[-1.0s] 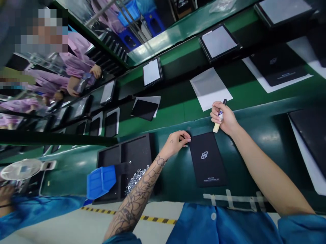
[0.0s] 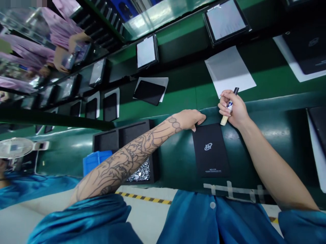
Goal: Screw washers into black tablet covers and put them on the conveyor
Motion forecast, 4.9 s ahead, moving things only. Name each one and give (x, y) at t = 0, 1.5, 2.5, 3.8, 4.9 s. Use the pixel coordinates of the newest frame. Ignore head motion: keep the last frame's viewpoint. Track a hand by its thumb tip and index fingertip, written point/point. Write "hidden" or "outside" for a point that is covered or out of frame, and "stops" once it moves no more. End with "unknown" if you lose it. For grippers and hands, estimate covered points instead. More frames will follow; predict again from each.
black and cream pen-shaped tool: (230, 106) (229, 107) (229, 111) (185, 129) (187, 129)
left hand: (192, 129)/(198, 128) (195, 130)/(193, 133) (193, 130)/(195, 124) (132, 153)/(132, 147) (129, 155)/(130, 152)
right hand: (222, 94)/(224, 96) (220, 94)/(223, 96) (235, 85)/(233, 108) (177, 125)/(194, 132) (181, 119)/(195, 131)

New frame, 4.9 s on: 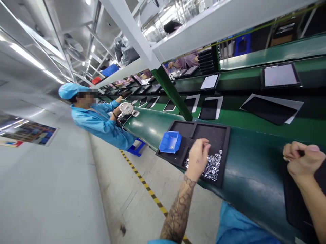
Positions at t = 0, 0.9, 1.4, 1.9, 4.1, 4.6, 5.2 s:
black tablet cover: (303, 197) outside outside outside stops
black tablet cover: (268, 110) (268, 110) (268, 110) (290, 112) (325, 198) stops
black and cream pen-shaped tool: (301, 154) outside outside hidden hidden hidden outside
small silver washer: hidden hidden (314, 201) hidden (284, 160) hidden hidden
left hand: (211, 147)/(213, 145) (309, 199)/(310, 200) (318, 203)/(314, 204) (315, 203)/(321, 210) (281, 159)/(282, 157) (284, 158)/(294, 157) (287, 159)/(290, 152)
right hand: (309, 140)/(304, 161) outside outside (299, 113)/(300, 110) unknown

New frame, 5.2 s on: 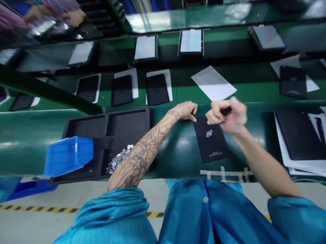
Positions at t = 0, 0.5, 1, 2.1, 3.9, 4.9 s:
black tablet cover: (211, 138) (211, 138) (211, 138) (211, 138) (210, 139) (258, 79)
black and cream pen-shaped tool: (222, 113) (196, 110) (194, 112) (194, 113) (243, 154) (223, 86)
left hand: (194, 120)/(194, 114) (132, 149)/(129, 142) (134, 154)/(131, 143) (133, 154)/(135, 153) (191, 149)/(192, 148) (182, 141)/(185, 143)
right hand: (241, 94)/(227, 122) (196, 95)/(199, 114) (193, 104)/(200, 118) (193, 107)/(198, 119) (229, 139)/(223, 139) (216, 86)/(216, 86)

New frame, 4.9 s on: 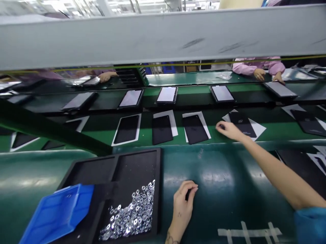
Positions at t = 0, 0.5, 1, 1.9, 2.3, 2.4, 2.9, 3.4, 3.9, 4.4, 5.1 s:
black tablet cover: (195, 129) (214, 133) (245, 140) (224, 182) (221, 184) stops
black and cream pen-shaped tool: (225, 128) (236, 136) (254, 148) (234, 164) (234, 165) (234, 165) (222, 157) (206, 156) (205, 157) (206, 159) (211, 153)
small silver washer: (197, 187) (196, 187) (194, 185) (203, 164) (203, 164) hidden hidden hidden hidden hidden (203, 163)
left hand: (195, 188)/(198, 190) (193, 187)/(195, 190) (194, 182)/(193, 183) (201, 163)/(200, 164) (201, 164)/(200, 161) (201, 165)/(201, 159) (204, 158)/(202, 155) (145, 183)/(145, 178) (151, 188)/(152, 176) (136, 192)/(136, 187) (146, 190)/(148, 192)

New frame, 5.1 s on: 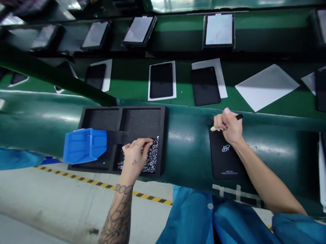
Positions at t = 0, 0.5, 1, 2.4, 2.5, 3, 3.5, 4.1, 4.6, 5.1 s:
black tablet cover: (227, 152) (227, 152) (254, 132) (317, 90) stops
black tablet cover: (206, 85) (206, 85) (206, 85) (228, 83) (239, 86) (220, 152) (219, 156) (219, 156) (224, 155) (224, 155)
black and cream pen-shaped tool: (226, 123) (274, 181) (291, 149) (249, 78) (264, 74) (222, 164) (243, 158) (242, 156) (237, 138) (220, 128)
small silver washer: (211, 131) (211, 131) (236, 103) hidden hidden hidden (297, 71) stops
small silver washer: hidden (170, 145) (212, 144) hidden hidden (198, 143) (204, 132) (204, 133) hidden hidden
left hand: (150, 143)/(152, 144) (170, 146)/(175, 145) (207, 145)/(212, 147) (206, 152)/(206, 151) (205, 152)/(205, 152) (199, 140)/(198, 140) (203, 132)/(203, 133) (203, 132)/(202, 130) (203, 130)/(211, 127) (163, 128)/(163, 127)
right hand: (227, 110)/(231, 129) (258, 164)/(249, 155) (274, 133)/(269, 124) (243, 78)/(244, 69) (258, 77)/(253, 77) (206, 163)/(208, 157) (222, 149)/(222, 135) (222, 148)/(222, 135) (227, 136)/(235, 149) (214, 121)/(220, 136)

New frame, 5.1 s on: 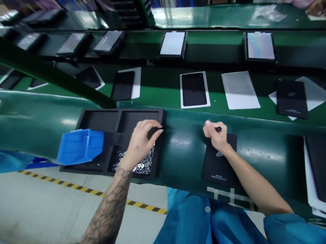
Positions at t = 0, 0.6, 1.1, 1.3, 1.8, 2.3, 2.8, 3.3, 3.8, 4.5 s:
black tablet cover: (220, 158) (220, 158) (220, 158) (220, 158) (220, 158) (220, 158) (222, 158) (261, 120) (279, 88) (279, 88)
black tablet cover: (194, 89) (194, 89) (194, 89) (194, 89) (194, 89) (194, 89) (194, 89) (194, 89) (222, 91) (250, 112)
black and cream pen-shaped tool: (214, 129) (220, 127) (217, 130) (219, 129) (218, 132) (215, 132) (263, 175) (289, 140) (240, 97) (270, 110)
small silver washer: hidden hidden hidden hidden hidden hidden (211, 134) (243, 95) hidden hidden
left hand: (161, 129)/(161, 128) (151, 151)/(154, 142) (152, 146)/(155, 147) (149, 145)/(152, 146) (165, 145)/(169, 143) (206, 170)/(211, 165) (211, 171)/(215, 168) (191, 155)/(190, 153) (182, 160)/(184, 158) (184, 158)/(186, 156)
right hand: (208, 122)/(214, 137) (212, 119)/(220, 134) (210, 124)/(218, 137) (210, 124)/(219, 136) (210, 124)/(218, 137) (205, 128)/(215, 139) (249, 158)/(242, 155) (272, 125)/(271, 118) (235, 100)/(239, 96) (249, 110)/(250, 116)

